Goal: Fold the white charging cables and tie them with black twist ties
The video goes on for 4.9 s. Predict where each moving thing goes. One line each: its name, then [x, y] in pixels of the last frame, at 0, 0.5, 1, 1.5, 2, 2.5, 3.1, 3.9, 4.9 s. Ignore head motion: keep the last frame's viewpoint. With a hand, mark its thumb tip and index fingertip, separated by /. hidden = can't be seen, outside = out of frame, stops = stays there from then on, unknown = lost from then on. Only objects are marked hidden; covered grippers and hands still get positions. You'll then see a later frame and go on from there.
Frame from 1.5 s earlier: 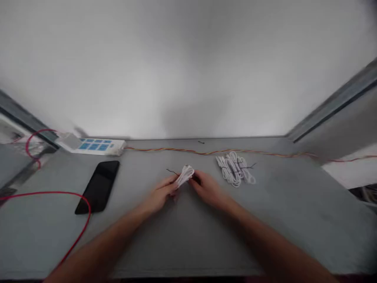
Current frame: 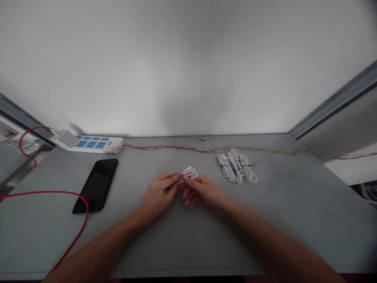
white charging cable: [186, 175] [185, 174] [182, 181] [180, 191] [183, 179] [191, 171] [175, 176] [158, 177] [155, 173]
black twist tie: [183, 178] [183, 178] [185, 181] [181, 187] [185, 178] [193, 170] [181, 177] [187, 170] [194, 159]
left hand: [177, 180]/[185, 175] [179, 184]/[185, 175] [178, 186]/[186, 177] [177, 178]/[180, 178] [182, 181]/[180, 199] [181, 180]/[182, 173] [178, 175]/[179, 177] [174, 172]/[168, 172] [164, 169]/[160, 153]
right hand: [183, 176]/[179, 188] [182, 180]/[184, 188] [186, 180]/[187, 190] [184, 185]/[180, 188] [189, 177]/[182, 178] [196, 168]/[197, 177] [187, 183]/[183, 186] [197, 165]/[197, 172] [213, 151]/[214, 142]

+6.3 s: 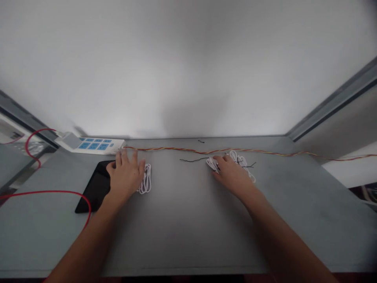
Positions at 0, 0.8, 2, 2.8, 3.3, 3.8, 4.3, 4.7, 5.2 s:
white charging cable: [213, 164] [178, 185] [174, 190] [180, 189] [167, 187] [164, 178] [161, 178] [158, 179] [159, 174]
black twist tie: hidden [183, 180] [186, 184] [190, 186] [186, 184] [185, 182] [183, 184] [182, 183] [191, 166]
left hand: [144, 161]/[138, 150] [186, 182]/[190, 181] [188, 188]/[185, 186] [190, 193]/[194, 191] [178, 179]/[185, 184] [183, 177]/[179, 174] [182, 180]/[181, 182] [181, 180]/[180, 182] [173, 174]/[170, 164]
right hand: [217, 171]/[214, 160] [185, 189]/[177, 179] [187, 184]/[189, 176] [187, 185]/[186, 170] [193, 180]/[192, 164] [192, 182]/[188, 169] [191, 185]/[186, 182] [188, 184]/[187, 187] [196, 168]/[195, 169]

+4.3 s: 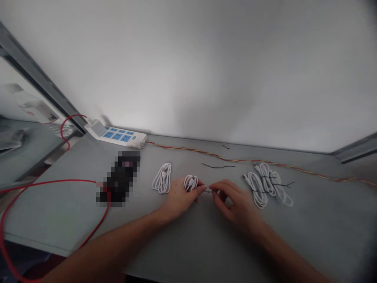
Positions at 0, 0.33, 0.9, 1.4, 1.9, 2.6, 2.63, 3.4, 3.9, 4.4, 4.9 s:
white charging cable: [190, 184] [189, 184] [188, 178] [190, 176] [181, 177] [168, 177] stops
white charging cable: [257, 189] [257, 189] [257, 189] [257, 189] [249, 186] [209, 189] [208, 189] [200, 191] [190, 187] [186, 182] [186, 182]
black twist tie: [209, 191] [207, 190] [215, 172] [222, 164] stops
black twist tie: [259, 191] [259, 191] [259, 191] [259, 191] [251, 184] [209, 189] [208, 189] [207, 192] [210, 182] [208, 183] [207, 186]
left hand: [206, 186]/[203, 187] [205, 187]/[202, 187] [196, 178]/[192, 166] [183, 181]/[194, 170] [194, 180]/[198, 175] [210, 186]/[212, 182] [210, 188]/[212, 183] [209, 187]/[205, 186] [204, 186]/[194, 182] [200, 179]/[196, 180] [199, 179]/[191, 182]
right hand: [216, 193]/[210, 190] [212, 192]/[210, 194] [221, 175]/[217, 175] [258, 173]/[263, 179] [251, 184]/[247, 175] [208, 199]/[206, 190] [208, 198]/[206, 191] [209, 196]/[206, 196] [216, 185]/[214, 185] [215, 188]/[213, 188] [214, 189]/[211, 190]

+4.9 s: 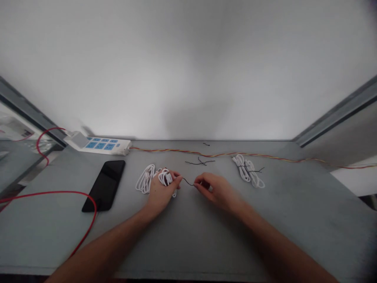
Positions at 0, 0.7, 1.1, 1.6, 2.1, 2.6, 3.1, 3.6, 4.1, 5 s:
white charging cable: [167, 180] [171, 178] [173, 175] [165, 173] [158, 180] stops
white charging cable: [242, 167] [242, 167] [241, 161] [230, 167] [221, 162] [194, 175] [191, 173] [185, 173] [178, 177] [173, 176]
black twist tie: [188, 182] [205, 161] stops
black twist tie: [242, 166] [242, 166] [235, 167] [229, 168] [219, 163] [192, 178] [190, 176] [190, 175] [191, 184] [197, 185]
left hand: [181, 177]/[175, 181] [181, 180]/[174, 164] [173, 180]/[176, 163] [166, 180]/[176, 170] [185, 188]/[191, 182] [192, 175]/[196, 176] [194, 181]/[195, 176] [190, 179]/[191, 175] [190, 181]/[188, 180] [187, 182]/[183, 183]
right hand: [196, 185]/[195, 185] [210, 164]/[210, 165] [239, 161]/[238, 159] [228, 168]/[228, 160] [218, 165]/[218, 154] [195, 185]/[190, 167] [191, 182]/[187, 177] [191, 183]/[189, 181] [194, 188]/[193, 191] [211, 177]/[209, 182]

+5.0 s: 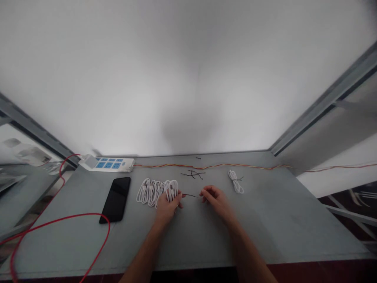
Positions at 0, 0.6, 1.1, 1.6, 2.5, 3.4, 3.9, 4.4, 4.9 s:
white charging cable: [171, 190] [176, 190] [180, 184] [180, 188] [168, 191] stops
white charging cable: [236, 182] [236, 182] [236, 175] [231, 181] [190, 189] [186, 190] [179, 192] stops
black twist tie: [191, 195] [193, 191] [194, 171] stops
black twist tie: [237, 180] [237, 180] [235, 179] [233, 179] [194, 187] [191, 188] [193, 187] [195, 185] [198, 184]
left hand: [183, 193]/[181, 193] [184, 193]/[183, 194] [177, 192]/[176, 176] [184, 194]/[184, 183] [189, 186]/[190, 182] [186, 188]/[189, 183] [186, 188]/[184, 185] [188, 184]/[186, 185] [189, 187]/[188, 187]
right hand: [201, 188]/[201, 192] [201, 188]/[200, 194] [230, 172]/[231, 168] [234, 177]/[234, 175] [196, 184]/[196, 184] [196, 185]/[198, 190] [197, 184]/[199, 189] [203, 182]/[204, 186] [207, 179]/[208, 184]

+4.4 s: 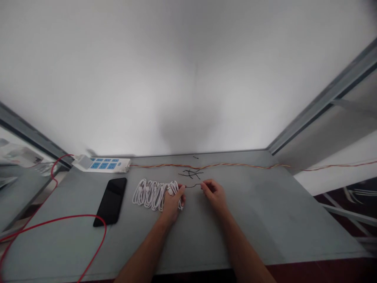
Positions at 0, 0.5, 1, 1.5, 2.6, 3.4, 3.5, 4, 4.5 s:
white charging cable: [175, 192] [175, 191] [173, 189] [181, 193] [184, 192] [183, 192] [183, 193] [184, 195] [186, 196]
left hand: [185, 185]/[184, 186] [186, 187]/[186, 188] [183, 187]/[179, 183] [185, 194]/[184, 181] [185, 188]/[183, 181] [184, 188]/[182, 181] [184, 188]/[182, 181] [183, 189]/[183, 182] [188, 192]/[184, 181]
right hand: [201, 183]/[202, 186] [205, 180]/[206, 185] [201, 178]/[201, 181] [192, 186]/[191, 185] [188, 191]/[189, 190] [187, 193]/[186, 190] [186, 193]/[185, 191] [191, 191]/[188, 194] [191, 190]/[189, 187]

